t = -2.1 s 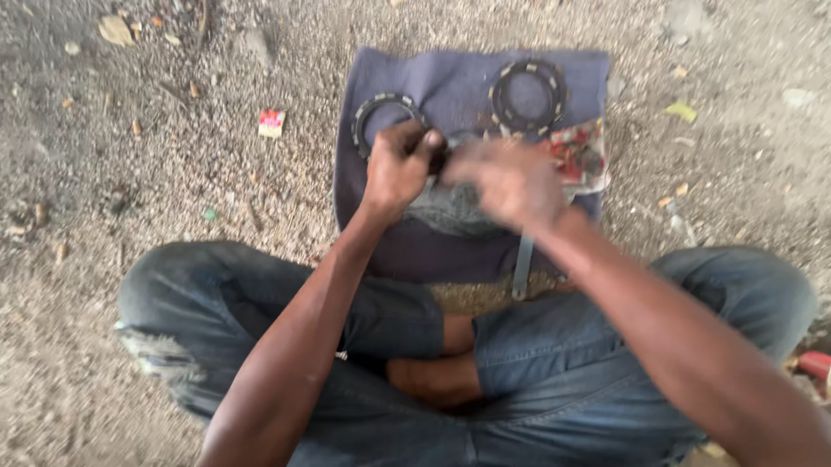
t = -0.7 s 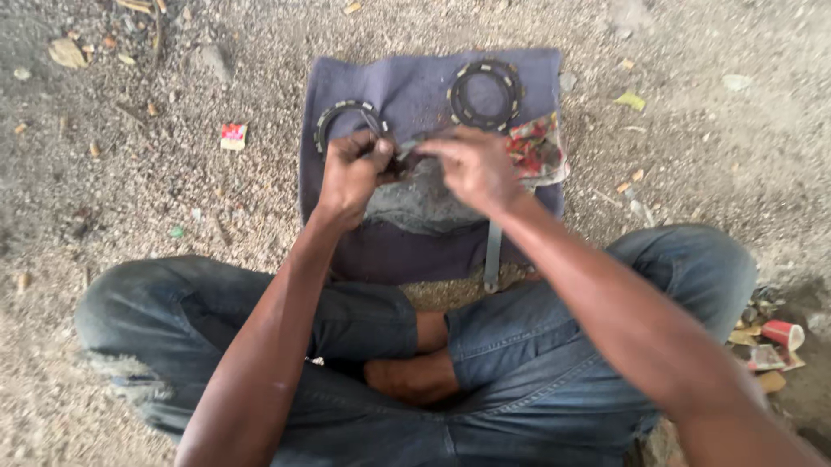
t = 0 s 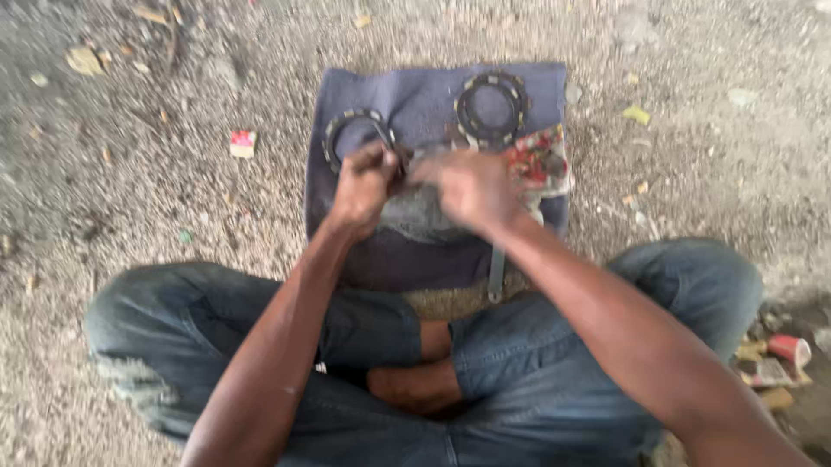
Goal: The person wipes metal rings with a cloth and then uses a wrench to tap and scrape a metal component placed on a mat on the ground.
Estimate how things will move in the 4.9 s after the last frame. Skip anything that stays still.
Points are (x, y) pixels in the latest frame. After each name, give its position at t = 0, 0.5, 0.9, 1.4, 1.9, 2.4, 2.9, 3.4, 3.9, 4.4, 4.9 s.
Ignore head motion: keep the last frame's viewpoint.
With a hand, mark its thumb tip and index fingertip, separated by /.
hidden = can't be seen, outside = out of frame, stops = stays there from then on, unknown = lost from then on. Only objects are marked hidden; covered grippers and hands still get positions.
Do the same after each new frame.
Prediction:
small metal engine valve: (393, 166) (414, 162) (414, 168) (416, 166) (428, 169) (420, 168) (421, 172) (427, 180) (427, 181) (418, 175) (416, 169)
folded brown sandpaper: hidden (466, 115) (437, 151) (433, 150) (429, 150) (438, 140) (432, 144) (440, 142) (441, 143) (433, 152) (432, 158)
left hand: (396, 151)/(407, 161) (416, 163)/(426, 157) (415, 179)/(406, 136) (417, 178)/(403, 138) (420, 173)/(416, 150) (417, 165)/(425, 151) (417, 160)/(413, 149) (430, 171)/(419, 161) (426, 168)/(414, 163) (417, 161)/(403, 158) (409, 159)/(401, 161)
right hand: (447, 175)/(417, 171) (472, 125)/(473, 116) (448, 151)/(442, 153) (442, 150)/(443, 142) (435, 154)/(436, 146) (439, 143)/(445, 142) (432, 160)/(443, 159) (440, 155)/(455, 155) (449, 164)/(459, 156) (437, 165)/(452, 166) (433, 173)/(451, 169)

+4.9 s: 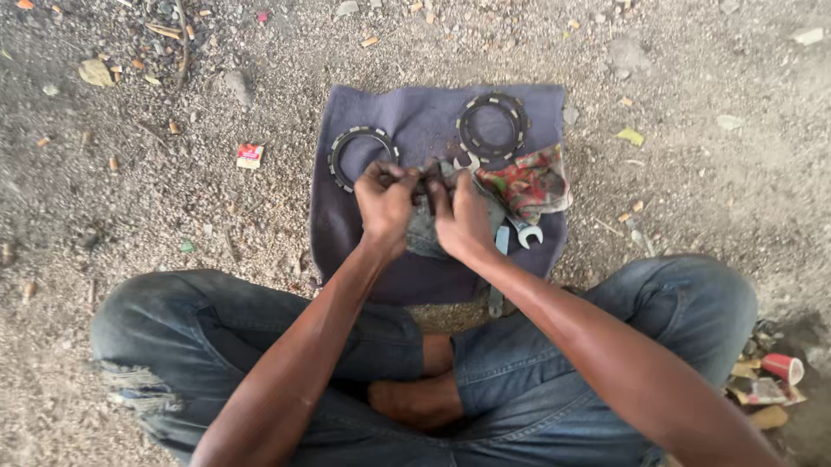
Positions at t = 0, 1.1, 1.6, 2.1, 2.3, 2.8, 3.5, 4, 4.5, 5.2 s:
small metal engine valve: (418, 182) (425, 192) (422, 190) (420, 191) (424, 196) (417, 192) (413, 175) (410, 165) (418, 167) (419, 167)
folded brown sandpaper: (434, 171) (440, 157) (437, 162) (435, 164) (441, 149) (439, 150) (434, 157) stops
left hand: (411, 172)/(403, 174) (422, 185)/(422, 182) (418, 179)/(419, 178) (417, 180)/(415, 182) (422, 193)/(419, 190) (413, 182)/(408, 181) (414, 174)/(415, 164) (411, 173)/(423, 195) stops
right hand: (434, 185)/(452, 182) (442, 173)/(456, 175) (440, 176)/(455, 175) (436, 180)/(453, 180) (441, 156)/(456, 160) (443, 161)/(451, 167) (424, 173)/(428, 185) (427, 167)/(427, 186) stops

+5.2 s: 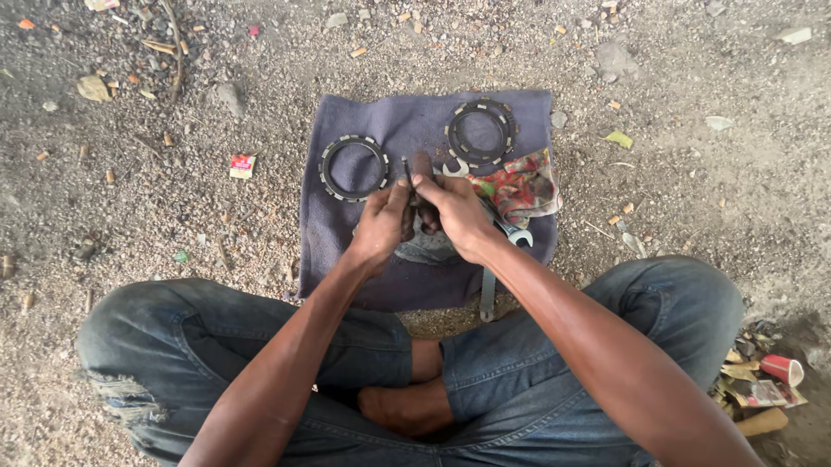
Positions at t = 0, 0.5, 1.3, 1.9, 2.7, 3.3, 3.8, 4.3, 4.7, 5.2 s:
small metal engine valve: (409, 179) (408, 180) (398, 179) (402, 193) (415, 195) (425, 199) (413, 186) (415, 210) (410, 207) (435, 216)
folded brown sandpaper: (421, 167) (418, 168) (408, 176) (413, 167) (422, 160) (444, 142) (427, 155) (414, 171) (415, 170) (418, 178)
left hand: (404, 179)/(415, 207) (398, 179)/(415, 208) (381, 171)/(400, 199) (391, 179)/(406, 203) (403, 182)/(410, 210) (414, 185)/(414, 220) (408, 180)/(419, 209) (406, 178)/(415, 178) (406, 182)/(422, 180) (418, 188)/(419, 190)
right hand: (419, 177)/(418, 200) (417, 182)/(412, 205) (404, 183)/(412, 202) (413, 172)/(419, 195) (423, 168)/(431, 189) (442, 147)/(451, 170) (428, 170)/(439, 188) (421, 188)/(434, 179) (428, 173)/(424, 158) (430, 179)/(410, 161)

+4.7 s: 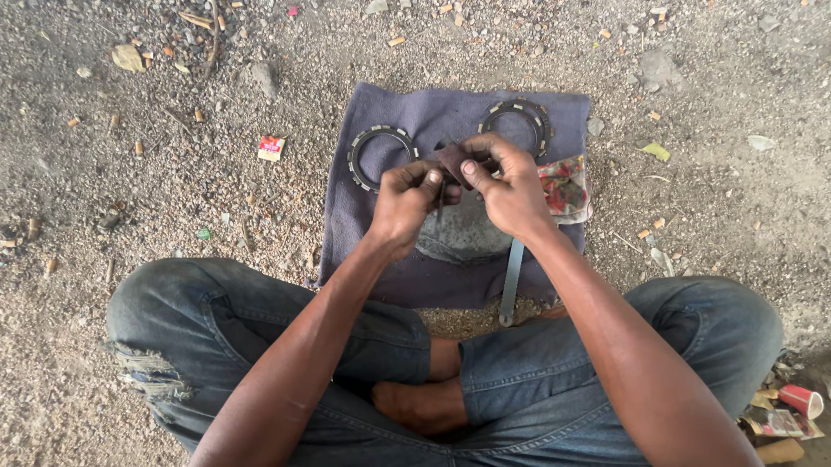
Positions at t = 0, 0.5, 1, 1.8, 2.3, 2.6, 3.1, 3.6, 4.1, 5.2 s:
small metal engine valve: (440, 198) (464, 209) (472, 219) (469, 211) (471, 220) (442, 191) (437, 166) (449, 155) hidden (474, 135)
folded brown sandpaper: (452, 161) (458, 168) (462, 174) (464, 176) (464, 189) (498, 160) (486, 155) stops
red patterned rag: (564, 191) (564, 191) (564, 191) (564, 191) (564, 191) (564, 191) (552, 216) (605, 186) (608, 184) (586, 207)
black clutch plate ring: (513, 132) (513, 132) (513, 132) (513, 132) (513, 132) (513, 132) (513, 132) (513, 132) (537, 142) (471, 158)
left hand: (438, 172)/(454, 172) (450, 180)/(451, 182) (451, 189)/(458, 180) (447, 191)/(452, 190) (451, 194)/(456, 194) (426, 171)/(428, 172) (416, 169)/(417, 170) (439, 141)/(431, 136) (524, 161)/(513, 114) (421, 151)/(457, 133)
right hand: (463, 166)/(459, 149) (466, 172)/(447, 151) (451, 177)/(443, 169) (465, 174)/(454, 164) (466, 188)/(457, 183) (505, 153)/(505, 144) (516, 190)/(530, 173) (574, 144)/(576, 151) (577, 169)/(570, 152) (556, 205)/(554, 184)

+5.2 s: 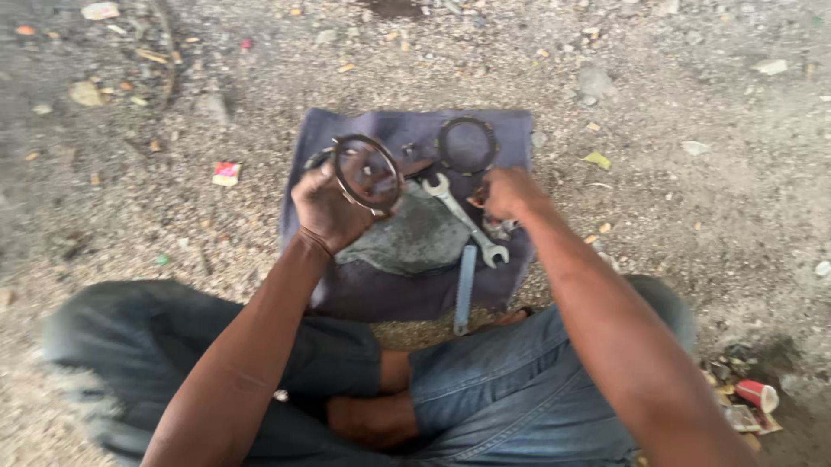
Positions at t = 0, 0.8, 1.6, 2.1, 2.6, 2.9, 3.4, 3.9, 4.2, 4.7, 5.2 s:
red patterned rag: (493, 214) (291, 240) (368, 179) (303, 223) (337, 226) (357, 212) (429, 142) (473, 145) (454, 166) (462, 130) (317, 222)
black clutch plate ring: (367, 173) (400, 213) (338, 235) (355, 236) (361, 232) (374, 212) (400, 136) (418, 160) (413, 157) (396, 160) (396, 160)
black clutch plate ring: (466, 145) (466, 145) (466, 145) (466, 145) (466, 145) (466, 145) (466, 145) (466, 145) (466, 145) (478, 135) (437, 162)
left hand: (326, 166)/(372, 146) (353, 192)/(388, 179) (334, 188)/(410, 184) (348, 189)/(406, 196) (362, 189)/(397, 196) (399, 216)/(392, 208) (372, 196)/(378, 195) (364, 198)/(371, 201) (366, 197)/(372, 201) (360, 192)/(368, 197) (310, 168)/(369, 167)
right hand: (486, 210)/(484, 189) (353, 234)/(352, 210) (445, 131)/(444, 117) (376, 189)/(368, 175) (393, 168)/(404, 173) (406, 163)/(411, 170) (488, 125)/(466, 128) (486, 172)/(487, 142) (477, 177)/(474, 151) (504, 139)/(498, 120) (384, 205)/(394, 192)

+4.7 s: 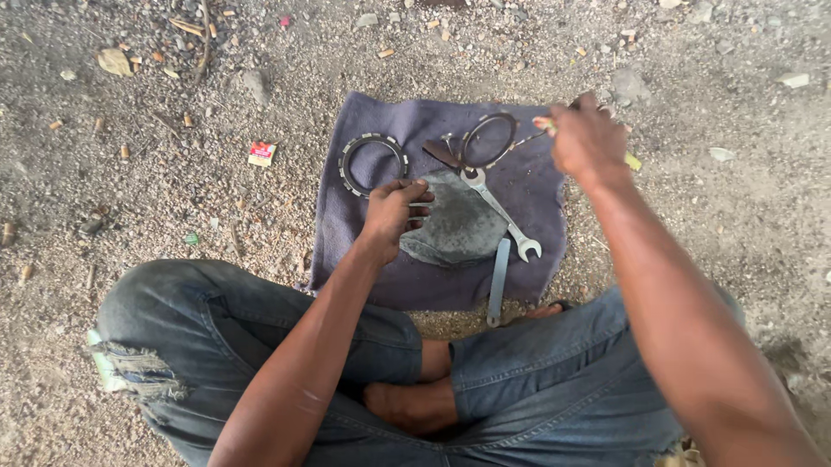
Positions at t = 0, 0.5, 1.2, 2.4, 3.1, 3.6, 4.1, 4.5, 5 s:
red patterned rag: (545, 126) (455, 192) (460, 184) (426, 216) (426, 203) (414, 213) (421, 179) (411, 228) (402, 216)
black clutch plate ring: (535, 135) (496, 159) (433, 197) (417, 184) (438, 202) (427, 196) (401, 175) (424, 185) (422, 176)
left hand: (421, 183)/(425, 187) (385, 155)/(431, 159) (400, 161)/(451, 165) (382, 158)/(432, 155) (403, 183)/(438, 185) (388, 177)/(415, 188) (358, 149)/(412, 141) (390, 155)/(436, 177) (379, 144)/(444, 175)
right hand: (560, 140)/(554, 122) (451, 194)/(461, 183) (466, 165)/(457, 150) (448, 230)/(425, 218) (425, 182)/(438, 180) (397, 208)/(411, 196) (417, 191)/(428, 177) (402, 229)/(415, 213) (397, 233)/(403, 209)

